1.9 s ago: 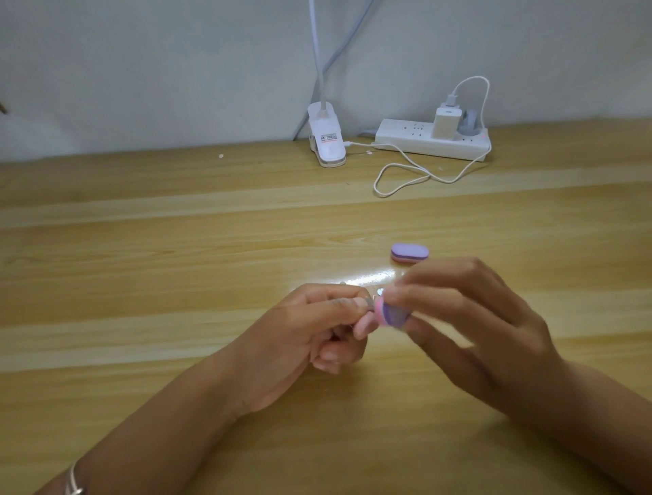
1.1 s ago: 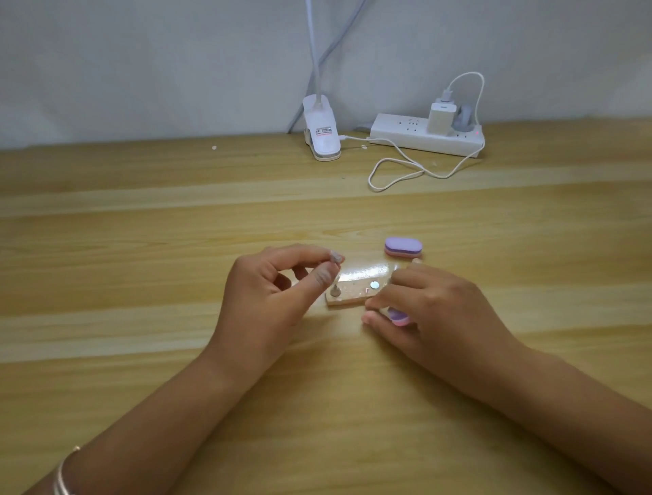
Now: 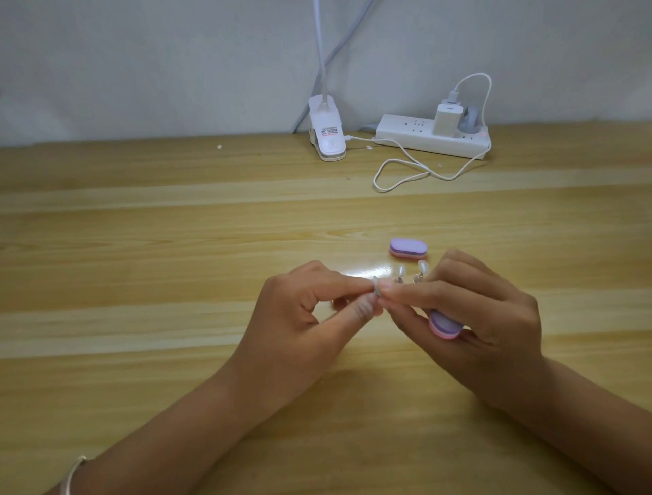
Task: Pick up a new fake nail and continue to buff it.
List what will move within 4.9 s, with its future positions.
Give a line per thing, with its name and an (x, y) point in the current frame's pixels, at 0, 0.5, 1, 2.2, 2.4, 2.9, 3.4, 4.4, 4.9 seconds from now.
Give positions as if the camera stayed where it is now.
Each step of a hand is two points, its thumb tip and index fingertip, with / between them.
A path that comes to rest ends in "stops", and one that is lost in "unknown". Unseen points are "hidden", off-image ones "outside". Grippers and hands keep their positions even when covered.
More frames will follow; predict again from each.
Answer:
purple and pink buffer block: (444, 325) (446, 284) (452, 284) (395, 289) (395, 281) (372, 312) (423, 248) (426, 282) (433, 270)
clear fake nail: (378, 288) (386, 297) (392, 309) (377, 291) (375, 288) (374, 285) (374, 283) (384, 277) (382, 273)
small metal nail holder: (373, 289) (381, 296) (386, 307) (372, 297) (371, 291) (370, 288) (368, 285) (378, 289) (379, 287)
left hand: (379, 298)/(390, 289) (383, 302)/(396, 298) (388, 311)/(402, 308) (377, 299)/(385, 296) (376, 297)/(390, 291) (375, 297)/(387, 289) (375, 290)/(381, 292) (359, 299)/(352, 270) (349, 296)/(349, 280)
right hand: (389, 285)/(392, 279) (392, 297)/(383, 288) (401, 303)/(391, 304) (391, 295)/(376, 268) (397, 288)/(391, 256) (381, 305)/(371, 281) (416, 264)/(415, 235) (389, 284)/(381, 270) (383, 286)/(389, 251)

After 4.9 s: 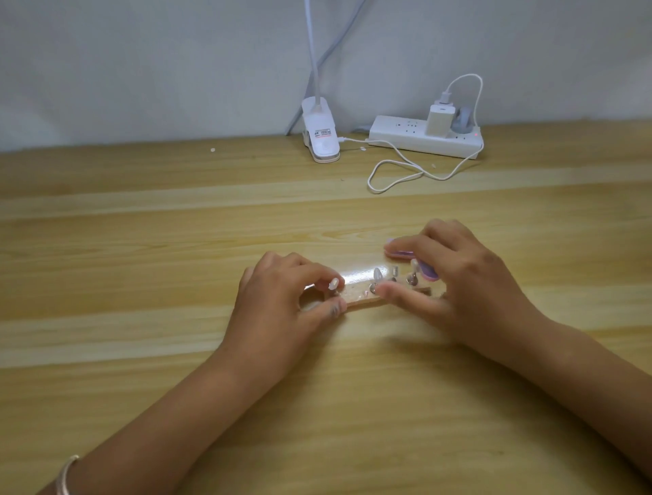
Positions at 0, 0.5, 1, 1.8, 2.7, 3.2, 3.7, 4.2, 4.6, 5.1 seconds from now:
purple and pink buffer block: (428, 270) (469, 271) (432, 278) (393, 291) (365, 315) (375, 296) (401, 322) (410, 321) (435, 297) (432, 318)
clear fake nail: (395, 272) (406, 265) (373, 294) hidden hidden hidden (373, 321) (379, 301) (383, 286) (369, 294)
small metal nail holder: (394, 281) (397, 273) (366, 294) hidden hidden hidden (349, 274) (351, 279) (363, 296) (364, 295)
left hand: (345, 298)/(344, 282) (358, 304)/(350, 262) (375, 297)/(382, 298) (376, 301)/(382, 300) (369, 298)/(380, 299) (371, 296)/(376, 303) (346, 277)/(355, 274) (348, 279)/(354, 276) (363, 296)/(367, 294) (373, 300)/(371, 294)
right hand: (379, 287)/(384, 252) (402, 268)/(404, 244) (424, 283)/(395, 256) (390, 298)/(370, 274) (392, 297)/(372, 281) (404, 283)/(377, 270) (410, 320)/(396, 327) (365, 326)/(382, 321) (385, 287)/(392, 296) (375, 300)/(374, 303)

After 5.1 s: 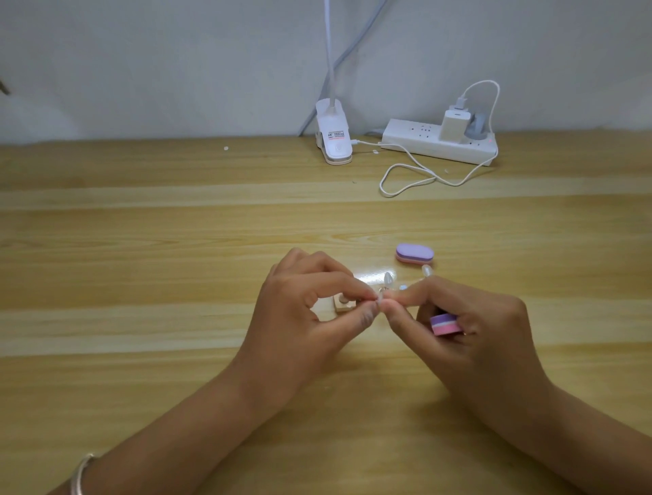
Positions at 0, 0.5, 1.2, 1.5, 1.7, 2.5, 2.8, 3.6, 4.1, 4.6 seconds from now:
purple and pink buffer block: (445, 325) (454, 319) (453, 305) (430, 278) (406, 286) (390, 307) (396, 301) (387, 306) (412, 265) (461, 242)
clear fake nail: (382, 298) (385, 295) (386, 294) (384, 294) (379, 292) (378, 287) (380, 289) (382, 294) (383, 296) (409, 252)
small metal nail holder: (377, 299) (379, 296) (379, 295) (378, 294) (375, 293) (374, 289) hidden hidden (378, 295) (404, 254)
left hand: (385, 304)/(383, 298) (386, 301)/(388, 290) (387, 301)/(388, 293) (385, 306)/(389, 298) (383, 304)/(385, 291) (376, 301)/(389, 296) (380, 303)/(394, 306) (384, 304)/(394, 304) (381, 302)/(392, 308) (412, 256)/(420, 257)
right hand: (388, 304)/(386, 307) (383, 309)/(384, 286) (382, 314)/(383, 266) (418, 288)/(402, 274) (395, 302)/(398, 265) (402, 301)/(389, 288) (406, 298)/(394, 283) (414, 297)/(385, 278) (430, 265)/(410, 241) (410, 266)/(409, 245)

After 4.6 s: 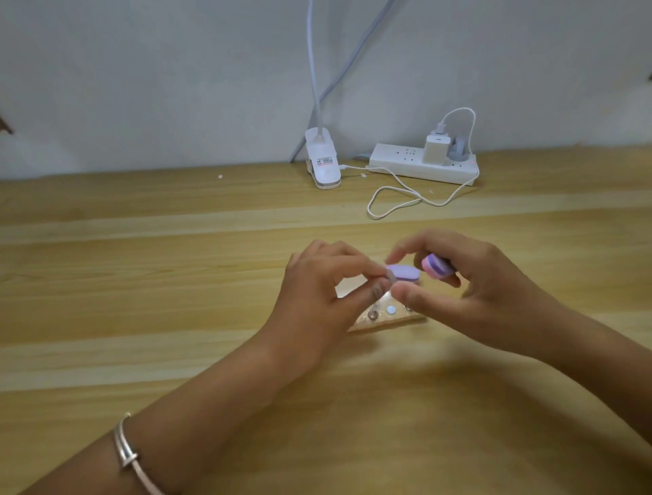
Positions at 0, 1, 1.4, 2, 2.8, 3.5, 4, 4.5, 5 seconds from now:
purple and pink buffer block: (438, 266) (441, 296) (425, 294) (442, 274) (473, 268) (420, 288) (405, 299) (416, 273) (419, 278)
clear fake nail: (391, 277) (391, 300) (390, 299) (389, 299) hidden hidden hidden hidden hidden
small metal nail holder: (386, 279) (389, 311) (389, 311) (388, 312) hidden hidden hidden hidden hidden
clear fake nail on metal holder: (409, 303) (409, 303) (409, 303) (409, 303) (412, 285) (401, 301) (395, 299) (389, 297) (392, 303)
left hand: (394, 280)/(401, 281) (388, 271)/(392, 309) (393, 322)/(390, 307) (376, 325)/(389, 307) (420, 290)/(427, 300) (406, 302)/(417, 311) (407, 302)/(415, 294) (404, 305)/(415, 289) (400, 307)/(410, 310)
right hand: (392, 290)/(391, 270) (397, 312)/(396, 301) (382, 318)/(388, 299) (400, 298)/(397, 285) (416, 295)/(394, 237) (421, 279)/(389, 252) (419, 305)/(401, 288) (428, 289)/(418, 272) (440, 290)/(427, 271)

